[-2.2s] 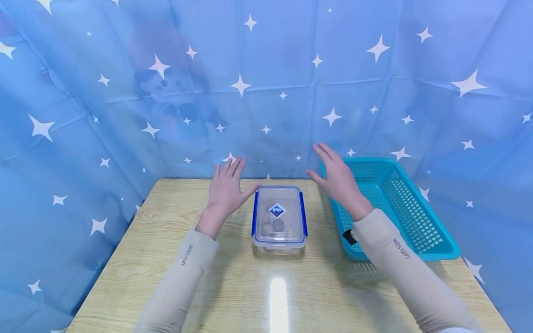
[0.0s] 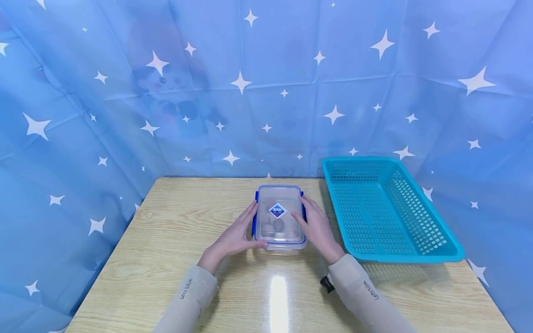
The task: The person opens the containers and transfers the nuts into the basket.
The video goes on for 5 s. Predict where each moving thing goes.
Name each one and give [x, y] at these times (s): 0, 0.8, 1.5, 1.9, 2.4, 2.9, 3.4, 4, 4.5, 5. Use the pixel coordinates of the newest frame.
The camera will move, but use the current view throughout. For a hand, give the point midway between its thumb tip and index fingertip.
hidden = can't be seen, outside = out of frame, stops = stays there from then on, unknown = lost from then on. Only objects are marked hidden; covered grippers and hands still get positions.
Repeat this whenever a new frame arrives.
right hand: [304, 204] [308, 205] [310, 207] [311, 207] [311, 208] stops

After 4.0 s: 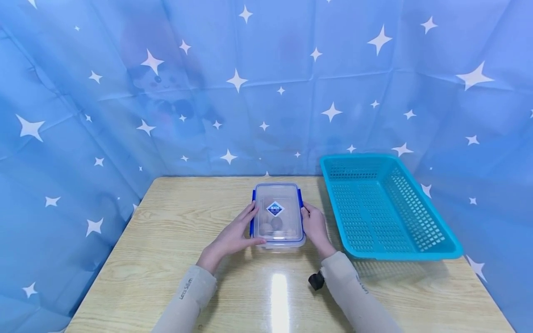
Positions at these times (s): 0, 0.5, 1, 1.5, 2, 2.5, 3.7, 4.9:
right hand: [312, 206] [315, 210] [312, 209] [304, 217] [299, 223] stops

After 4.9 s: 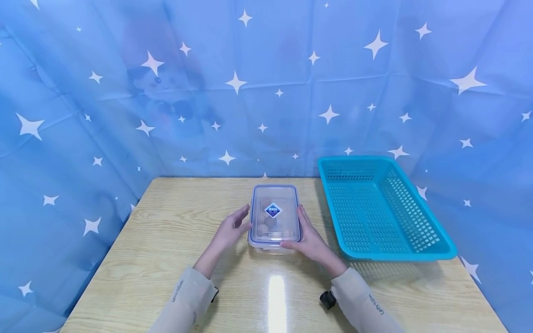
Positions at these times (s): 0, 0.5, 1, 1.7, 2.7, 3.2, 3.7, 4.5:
clear plastic lid with blue trim: [275, 214] [275, 214] [275, 214] [274, 212] [269, 194] [267, 189] [267, 185] [270, 192]
left hand: [256, 214] [259, 220] [259, 221] [259, 219] [248, 198] stops

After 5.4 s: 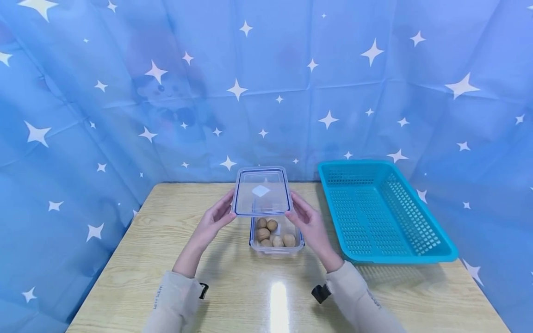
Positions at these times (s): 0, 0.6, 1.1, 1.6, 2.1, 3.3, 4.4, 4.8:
clear plastic lid with blue trim: [262, 191] [248, 192] [236, 192] [220, 197] [209, 208] [207, 227] stops
left hand: [241, 202] [226, 204] [213, 205] [197, 213] [185, 223] [186, 237] [200, 222] [215, 218]
right hand: [294, 202] [279, 204] [266, 205] [248, 211] [234, 220] [231, 236] [230, 224] [248, 214]

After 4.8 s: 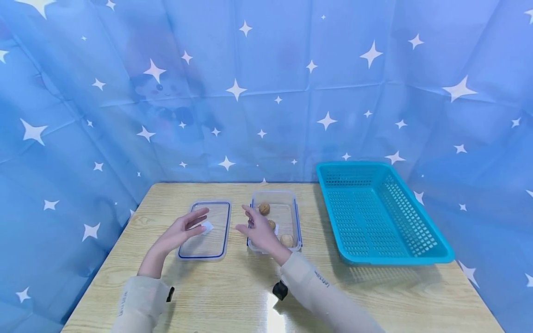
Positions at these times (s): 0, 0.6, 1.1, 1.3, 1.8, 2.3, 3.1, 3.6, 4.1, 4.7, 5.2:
brown walnut: [272, 225] [272, 225] [272, 225] [272, 225] [270, 226] [268, 225] [265, 217] [268, 207] [293, 184] [327, 165] [342, 166]
left hand: [213, 218] [240, 221] [252, 223] [255, 226] [260, 230] stops
right hand: [246, 214] [267, 209] [273, 212] [274, 213] [274, 219] [273, 223] [271, 217] [275, 207] [300, 184] [334, 164] [349, 164]

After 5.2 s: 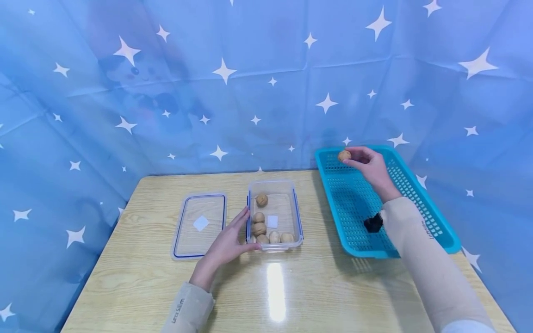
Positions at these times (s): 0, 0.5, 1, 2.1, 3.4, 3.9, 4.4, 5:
brown walnut: [345, 156] [345, 173] [340, 189] [337, 194] [338, 198] stops
right hand: [352, 154] [353, 171] [347, 188] [346, 192] [341, 173] [335, 170] [324, 170] [307, 171]

